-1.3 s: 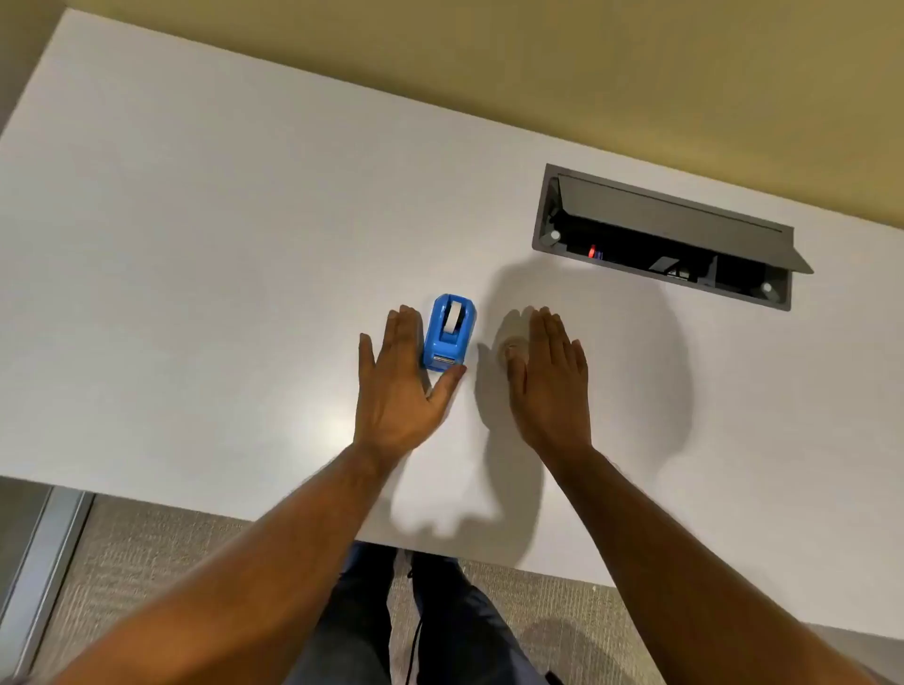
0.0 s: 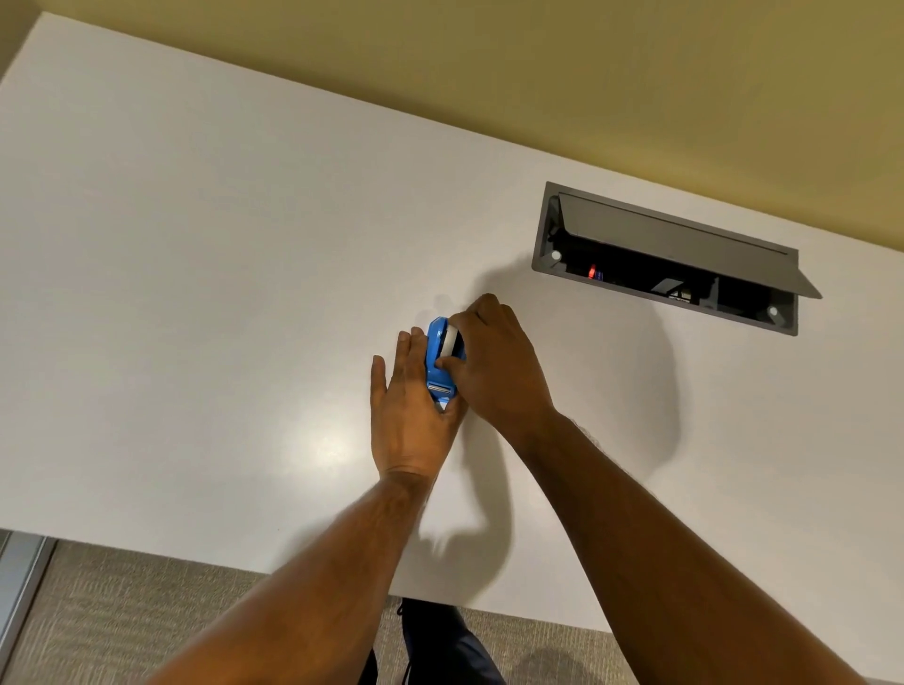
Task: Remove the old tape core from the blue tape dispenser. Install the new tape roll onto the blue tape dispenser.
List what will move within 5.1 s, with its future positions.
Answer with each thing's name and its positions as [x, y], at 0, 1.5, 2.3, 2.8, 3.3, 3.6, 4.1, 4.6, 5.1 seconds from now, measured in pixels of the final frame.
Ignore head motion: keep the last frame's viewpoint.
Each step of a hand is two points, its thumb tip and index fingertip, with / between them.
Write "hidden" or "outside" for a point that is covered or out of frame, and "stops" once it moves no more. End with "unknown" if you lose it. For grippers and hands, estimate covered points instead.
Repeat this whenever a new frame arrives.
white empty tape core: [449, 340] [481, 413] [474, 422] [464, 414] [460, 406] [377, 354] [371, 341] stops
black dispenser spindle: [456, 343] [491, 414] [483, 420] [476, 412] [479, 412] [484, 415] [491, 424] [483, 418] [466, 382]
left hand: [466, 381]/[422, 337] [439, 439]/[444, 402] [474, 432]/[468, 399] [466, 419]/[458, 402] [463, 415]/[455, 404] [393, 365]/[375, 331] [373, 359]/[367, 329] [405, 359]/[401, 329] [464, 396]/[468, 361]
right hand: [441, 354]/[457, 324] [467, 430]/[484, 390] [473, 439]/[485, 417] [475, 422]/[483, 411] [473, 422]/[480, 409] [485, 424]/[490, 410] [490, 431]/[495, 417] [483, 425]/[490, 413] [476, 396]/[475, 378]

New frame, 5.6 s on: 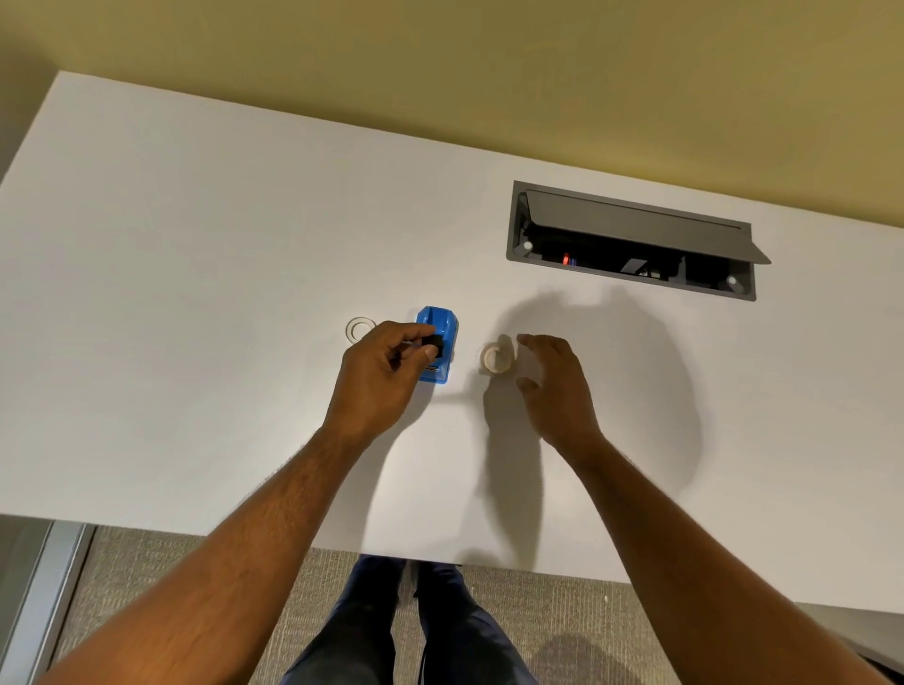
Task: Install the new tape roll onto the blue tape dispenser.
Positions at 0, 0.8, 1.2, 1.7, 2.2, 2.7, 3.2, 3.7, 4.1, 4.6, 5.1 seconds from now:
black dispenser spindle: [434, 343] [435, 336] [444, 329] [443, 330] [454, 341] [446, 338] [440, 328] stops
clear tape roll: [496, 359] [484, 344] [458, 329] [453, 332] [449, 341] [439, 337] [438, 328] stops
left hand: [425, 349]/[430, 329] [427, 342]/[435, 319] [433, 333]/[444, 309] [434, 337]/[441, 315] [435, 344]/[438, 325] [428, 341]/[434, 322] [421, 333]/[426, 315] [396, 318]/[403, 305] [417, 329]/[429, 315] stops
right hand: [526, 385]/[519, 340] [479, 364]/[489, 327] [460, 355]/[460, 309] [460, 358]/[457, 313] [454, 366]/[454, 323] [456, 360]/[446, 310] [461, 328]/[450, 308] [460, 321]/[444, 296] [452, 322]/[439, 306] [446, 323]/[438, 311] [444, 323]/[441, 311]

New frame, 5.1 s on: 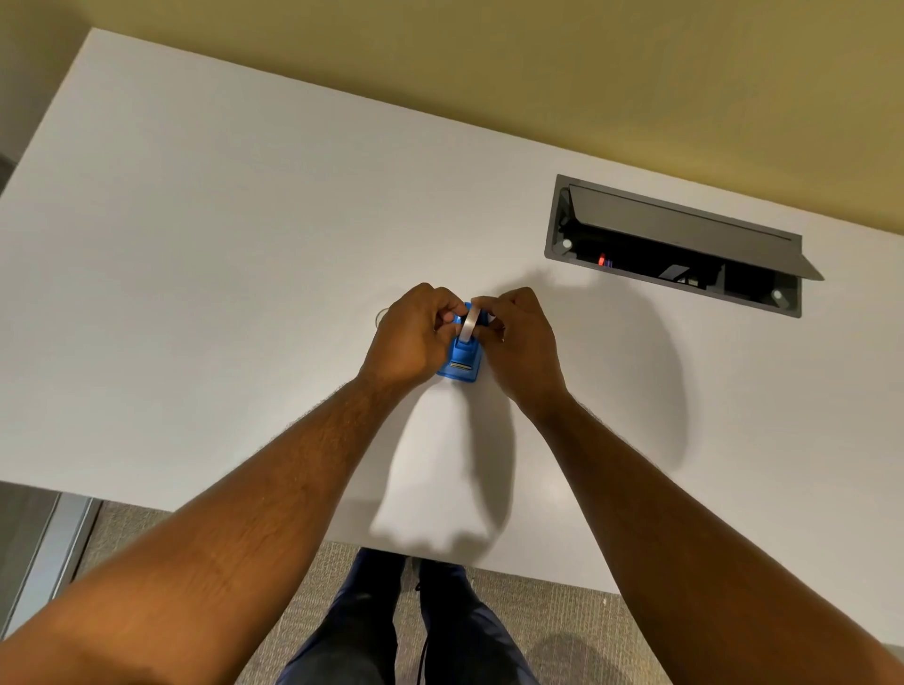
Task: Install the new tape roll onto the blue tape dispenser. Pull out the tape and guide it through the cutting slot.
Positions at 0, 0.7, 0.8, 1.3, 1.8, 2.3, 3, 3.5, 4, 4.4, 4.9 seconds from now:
left hand: [453, 324]/[461, 314] [437, 342]/[449, 349] [445, 347]/[453, 359] [463, 339]/[457, 358] [465, 342]/[464, 350] [462, 343]/[458, 352] [462, 345]/[458, 354] [461, 348]/[457, 360] [461, 369]/[462, 381] [458, 384]/[463, 386] [455, 385]/[458, 384]
right hand: [479, 321]/[476, 307] [499, 329]/[484, 297] [498, 327]/[485, 296] [486, 342]/[483, 304] [486, 345]/[483, 307] [484, 346]/[467, 299] [490, 337]/[456, 306] stops

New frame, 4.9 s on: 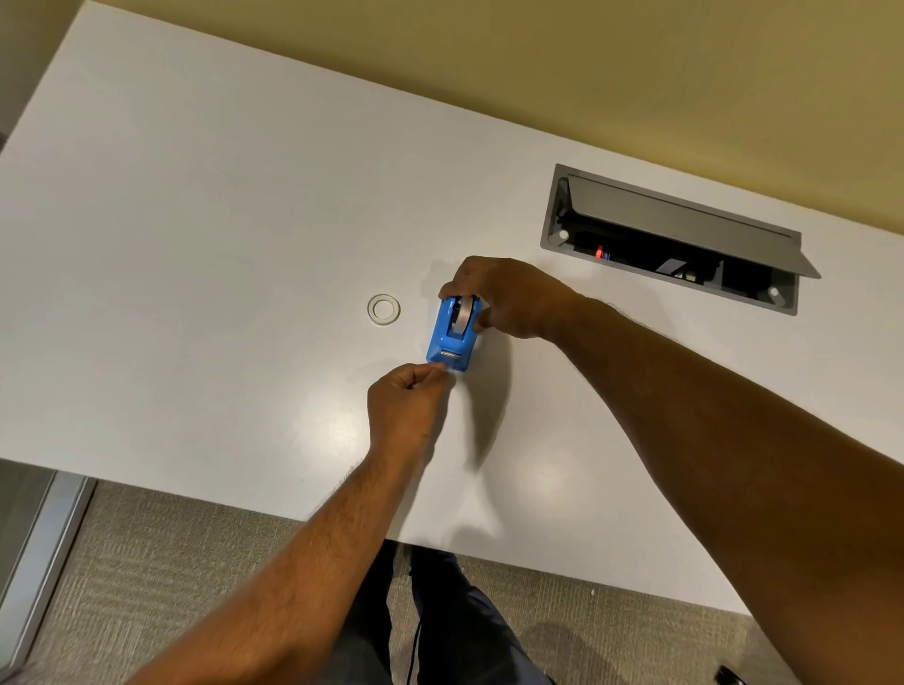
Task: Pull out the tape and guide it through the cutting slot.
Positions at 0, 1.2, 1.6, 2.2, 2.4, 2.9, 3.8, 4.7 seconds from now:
left hand: [445, 373]/[448, 372] [445, 367]/[445, 381] [439, 374]/[443, 384] [434, 376]/[443, 380] [418, 358]/[436, 374] [452, 359]/[457, 372] [447, 353]/[427, 383] [449, 358]/[424, 377]

